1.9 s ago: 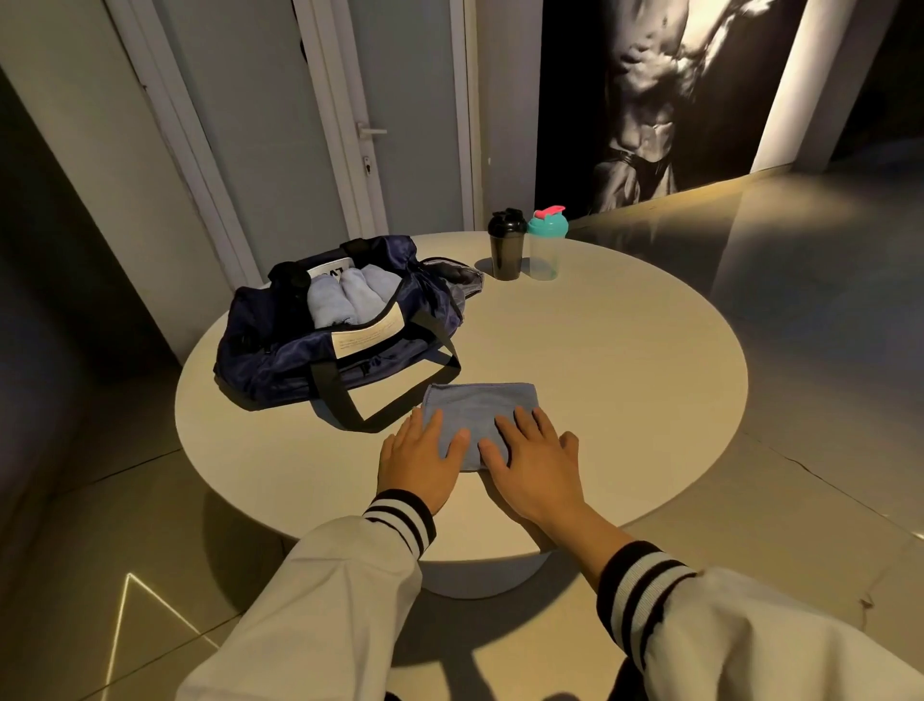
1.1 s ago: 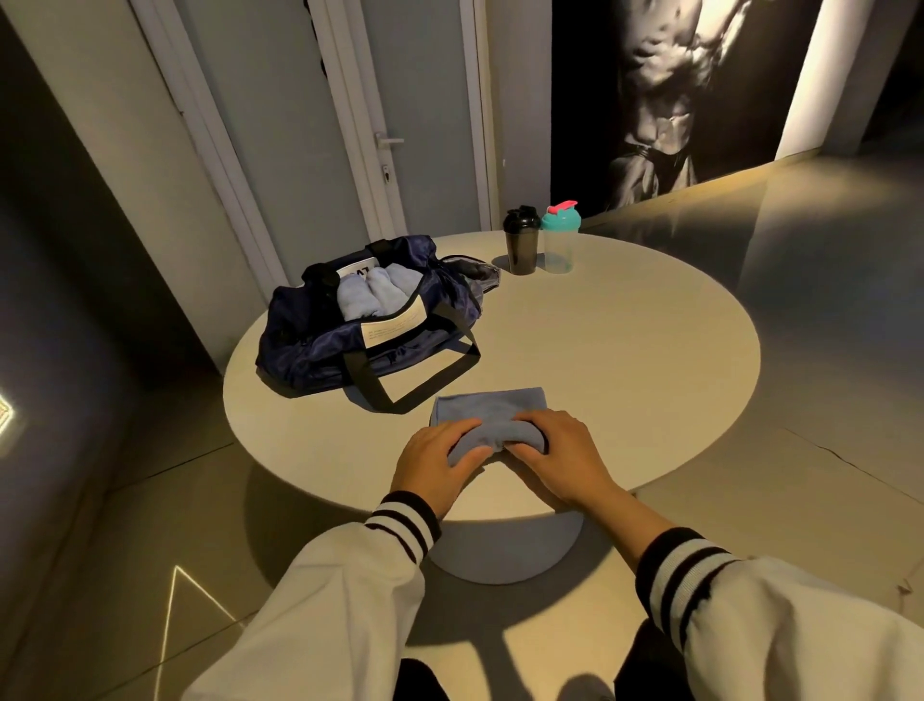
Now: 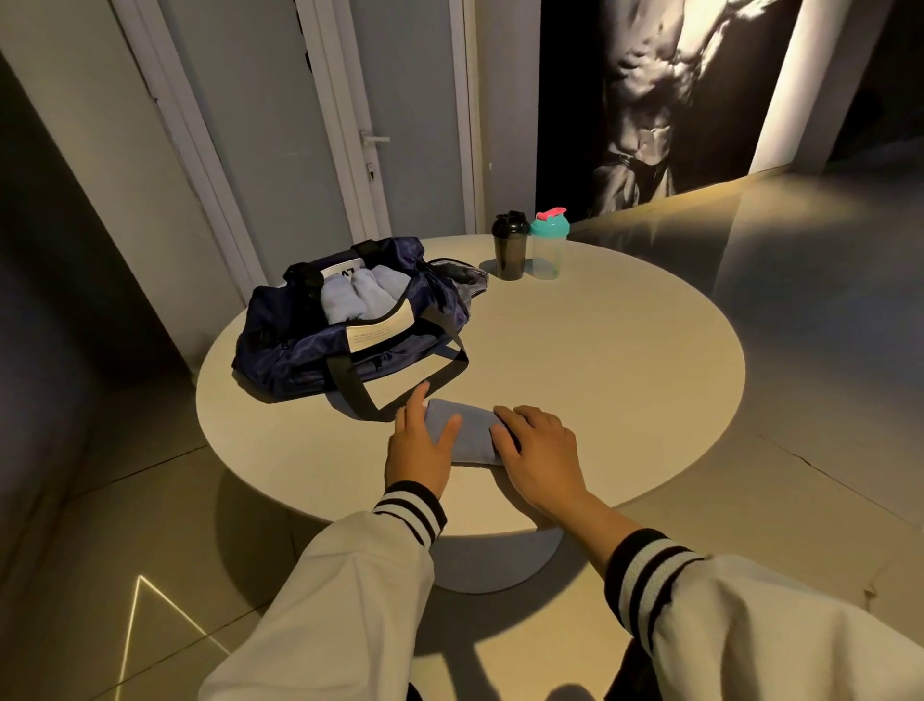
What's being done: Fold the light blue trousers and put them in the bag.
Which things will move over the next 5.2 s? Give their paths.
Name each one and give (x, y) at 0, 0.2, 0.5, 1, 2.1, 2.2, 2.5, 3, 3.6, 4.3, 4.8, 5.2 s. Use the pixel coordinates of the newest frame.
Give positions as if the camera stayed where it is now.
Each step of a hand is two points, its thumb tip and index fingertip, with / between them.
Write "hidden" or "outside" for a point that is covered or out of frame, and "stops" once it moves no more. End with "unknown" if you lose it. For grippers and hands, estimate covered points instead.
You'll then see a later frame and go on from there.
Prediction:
light blue folded trousers: (476, 434) (476, 435) (486, 433) (470, 421) (383, 227) (365, 230) (327, 256) (337, 266) (329, 280) (336, 294) stops
left hand: (454, 411)/(423, 380) (447, 419)/(443, 386) (480, 430)/(473, 402) (458, 408)/(436, 384) (389, 236)/(374, 205) (372, 237)/(359, 209) (314, 252)/(316, 244) (291, 304)/(311, 285) (292, 286)/(301, 278) (300, 304)/(311, 283) (293, 307)/(312, 300) (289, 275)/(302, 282)
right hand: (500, 423)/(499, 409) (503, 424)/(501, 410) (513, 422)/(508, 408) (493, 408)/(485, 414) (397, 212)/(403, 222) (376, 217)/(385, 219) (338, 249)/(339, 238) (345, 262)/(361, 257) (337, 275)/(350, 277) (343, 291)/(357, 297) (340, 288)/(356, 293) (338, 291)/(339, 301)

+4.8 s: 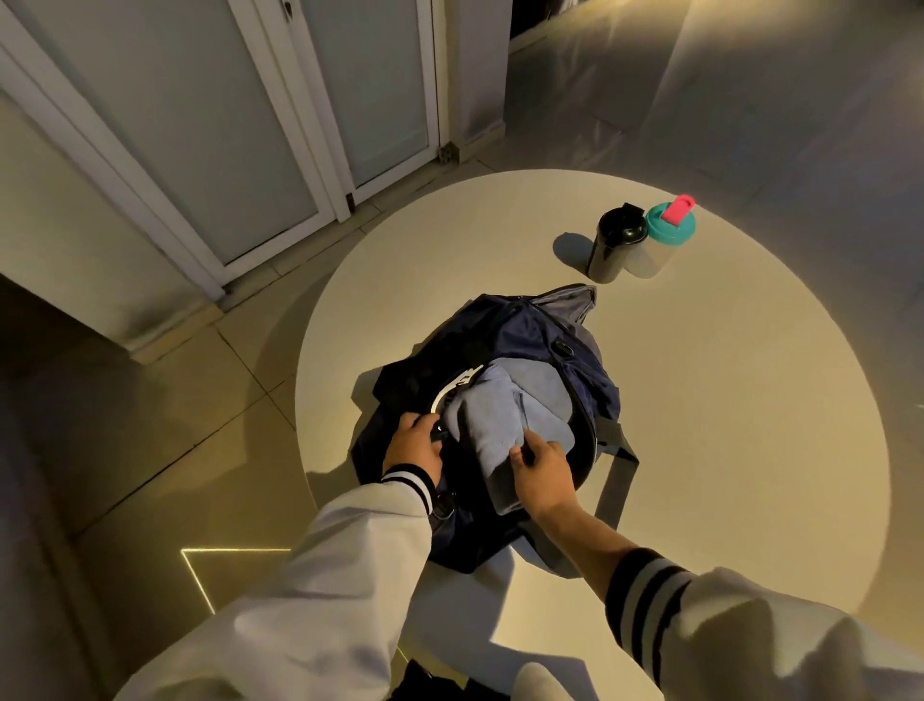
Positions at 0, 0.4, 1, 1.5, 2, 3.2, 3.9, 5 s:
light blue folded trousers: (495, 434) (497, 442) (493, 438) (495, 432) (472, 429) (493, 434) (448, 478) (473, 479)
left hand: (427, 444)/(435, 416) (429, 425)/(439, 420) (427, 460)/(425, 429) (448, 466)/(430, 425) (418, 427)/(420, 424) (413, 425)/(430, 387) (412, 477)/(421, 446) (473, 487)/(468, 457)
right hand: (516, 444)/(518, 426) (517, 451)/(511, 453) (514, 447)/(511, 441) (522, 435)/(529, 419) (487, 442)/(487, 422) (521, 450)/(516, 413) (458, 457)/(438, 434) (507, 497)/(493, 466)

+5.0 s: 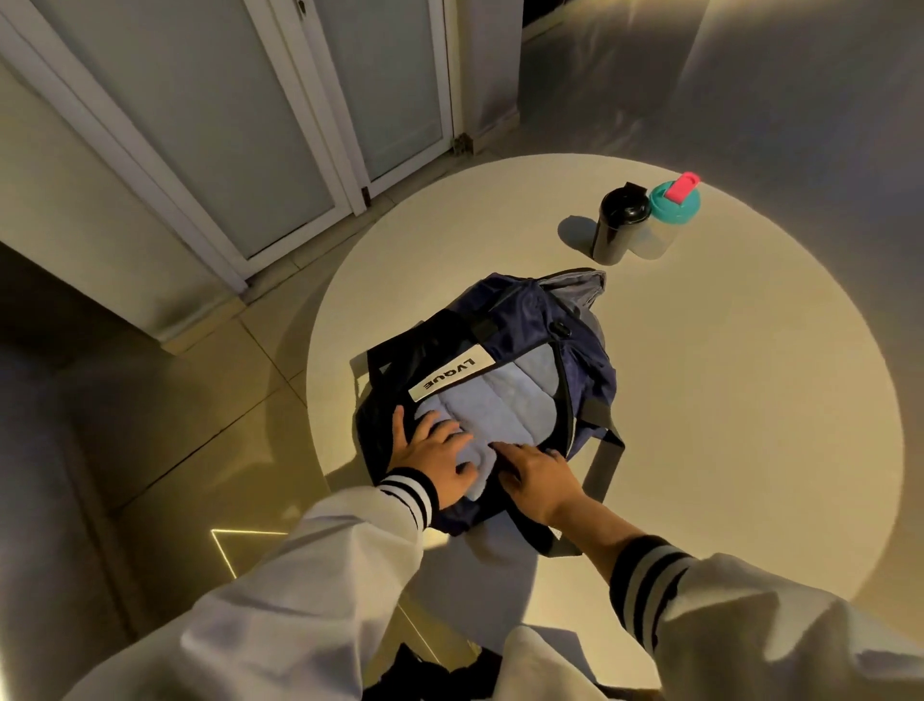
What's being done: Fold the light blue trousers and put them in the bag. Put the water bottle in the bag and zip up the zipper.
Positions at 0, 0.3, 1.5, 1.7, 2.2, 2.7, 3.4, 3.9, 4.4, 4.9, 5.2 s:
light blue folded trousers: (466, 448) (468, 440) (426, 428) (426, 428) (426, 428) (426, 428) hidden hidden hidden hidden hidden
navy duffel bag: (491, 397) (495, 399) (485, 404) (487, 404) (467, 419) (498, 389) (579, 250) (579, 250) (560, 371) (534, 409) (527, 400)
black shaker bottle: (619, 224) (619, 224) (619, 224) (619, 224) (619, 224) (619, 224) (623, 217) (615, 254) (663, 348) (666, 404) (646, 397)
left hand: (469, 458)/(466, 431) (468, 445)/(451, 431) (515, 494)/(500, 476) (479, 453)/(478, 456) (479, 432)/(484, 417) (572, 377)/(575, 352) (625, 207)/(603, 193) (623, 225)/(605, 227) (621, 377)/(623, 366) (601, 462)/(582, 430) (588, 444)/(572, 409)
right hand: (502, 467)/(489, 439) (504, 461)/(494, 447) (527, 432)/(522, 425) (534, 426)/(534, 440) (536, 420)/(537, 404) (599, 379)/(592, 369) (650, 228)/(652, 202) (629, 256)/(639, 226) (669, 359)/(681, 317) (678, 441)/(709, 384) (656, 433)/(683, 376)

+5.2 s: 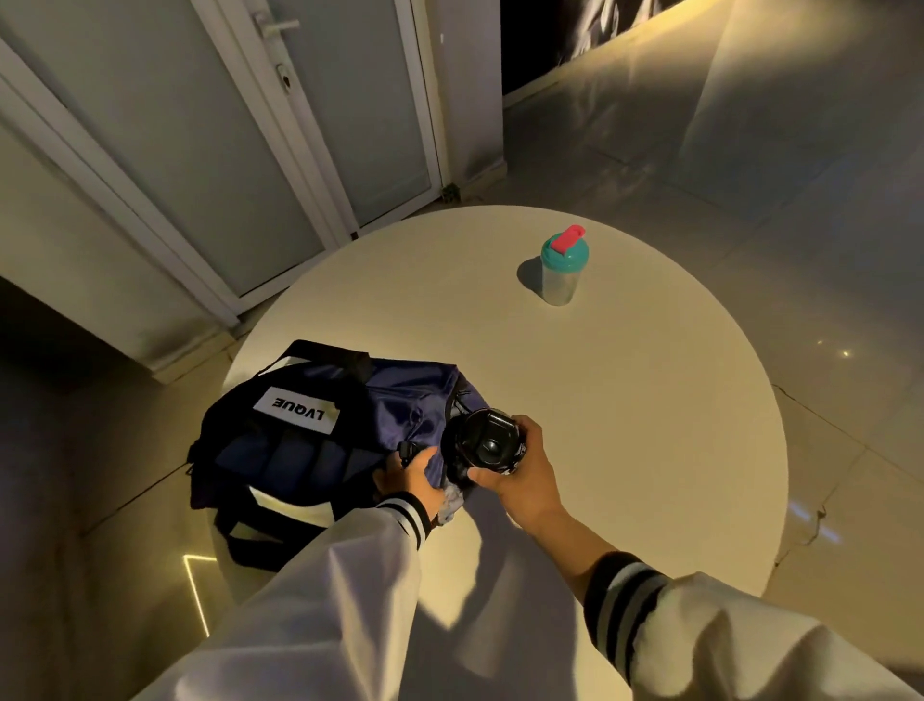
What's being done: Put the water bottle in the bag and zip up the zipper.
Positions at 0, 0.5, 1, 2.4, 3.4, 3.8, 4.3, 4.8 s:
navy duffel bag: (332, 441) (332, 442) (326, 451) (331, 451) (337, 449) (335, 451) (331, 458) (335, 460)
black shaker bottle: (484, 442) (464, 453) (426, 460) hidden hidden hidden hidden hidden
left hand: (437, 488)/(432, 451) (407, 439)/(410, 422) (398, 443)/(395, 417) (435, 442)/(411, 386) (430, 441)/(420, 385) (442, 466)/(447, 448) (469, 491)/(451, 482) (472, 496)/(454, 455)
right hand: (469, 479)/(502, 423) (449, 496)/(476, 440) (413, 500)/(432, 434) (470, 445)/(458, 419) (480, 446)/(475, 437) (469, 449)/(465, 440) (493, 459)/(479, 449) (496, 474)/(479, 464)

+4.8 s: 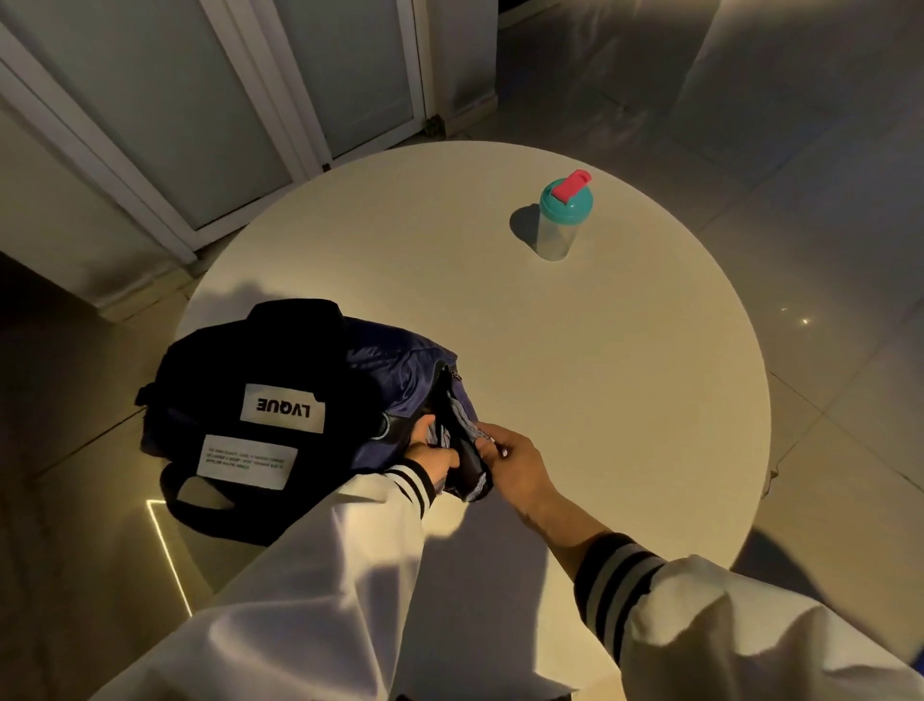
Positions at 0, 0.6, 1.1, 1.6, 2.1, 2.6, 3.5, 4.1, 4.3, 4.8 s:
navy duffel bag: (306, 415) (318, 411) (244, 397) (244, 397) (244, 397) (310, 397) (315, 390) (324, 389) stops
clear shaker bottle with teal and pink lid: (562, 217) (562, 217) (562, 217) (567, 200) (545, 272) (523, 428) (441, 453) (414, 446) (410, 444) (394, 449)
left hand: (455, 462)/(437, 417) (471, 431)/(484, 415) (543, 261)/(540, 239) (570, 194)/(558, 185) (553, 248)/(537, 245) (466, 404)/(472, 399) (385, 484)/(383, 444) (368, 442)/(361, 426) (368, 443)/(365, 438) (366, 450)/(363, 439)
right hand: (483, 442)/(464, 430) (516, 427)/(508, 412) (581, 266)/(585, 255) (572, 219)/(582, 191) (530, 282)/(554, 248) (496, 425)/(543, 373) (430, 497)/(459, 433) (396, 489)/(427, 417) (393, 488)/(417, 414) (387, 476)/(398, 418)

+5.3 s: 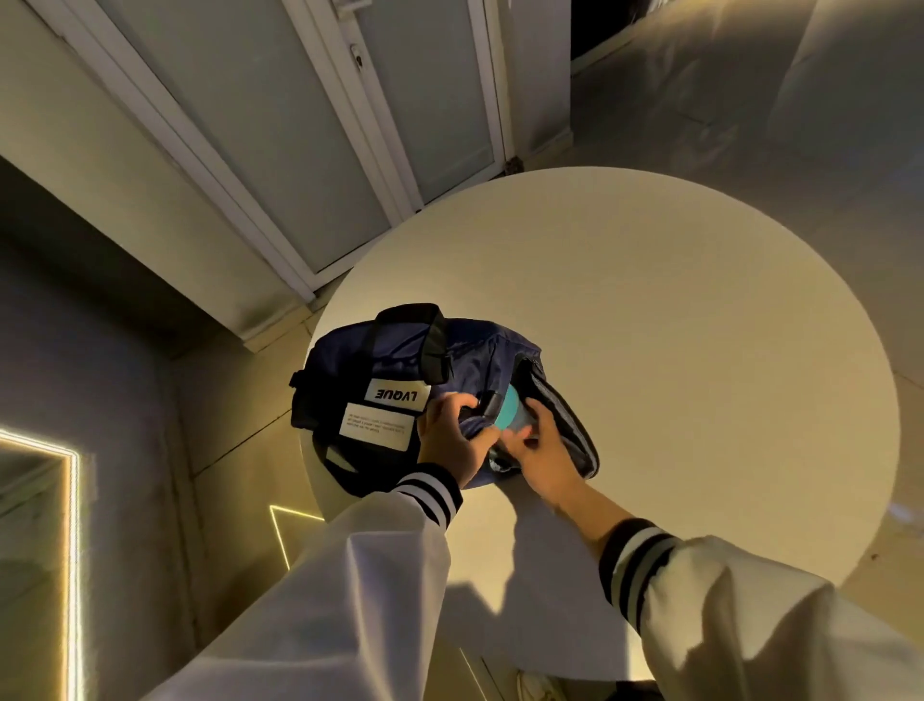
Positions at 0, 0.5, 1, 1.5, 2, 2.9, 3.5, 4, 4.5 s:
navy duffel bag: (423, 397) (421, 397) (417, 399) (419, 395) (420, 395) (425, 396) (415, 414) (408, 413) (409, 407)
clear shaker bottle with teal and pink lid: (505, 409) (500, 407) (497, 398) (496, 407) (486, 407) stops
left hand: (496, 430)/(475, 409) (479, 394)/(470, 382) (497, 405)/(484, 372) (483, 386)/(488, 379) (484, 414)/(466, 383) (482, 425)/(469, 387) (515, 462)/(508, 429) (518, 459)/(505, 412) (526, 452)/(490, 423)
right hand: (503, 433)/(524, 404) (511, 423)/(521, 407) (511, 413)/(508, 397) (493, 407)/(495, 384) (506, 398)/(495, 389) (512, 387)/(486, 398) (551, 427)/(544, 402) (588, 432)/(571, 405) (598, 435)/(579, 407)

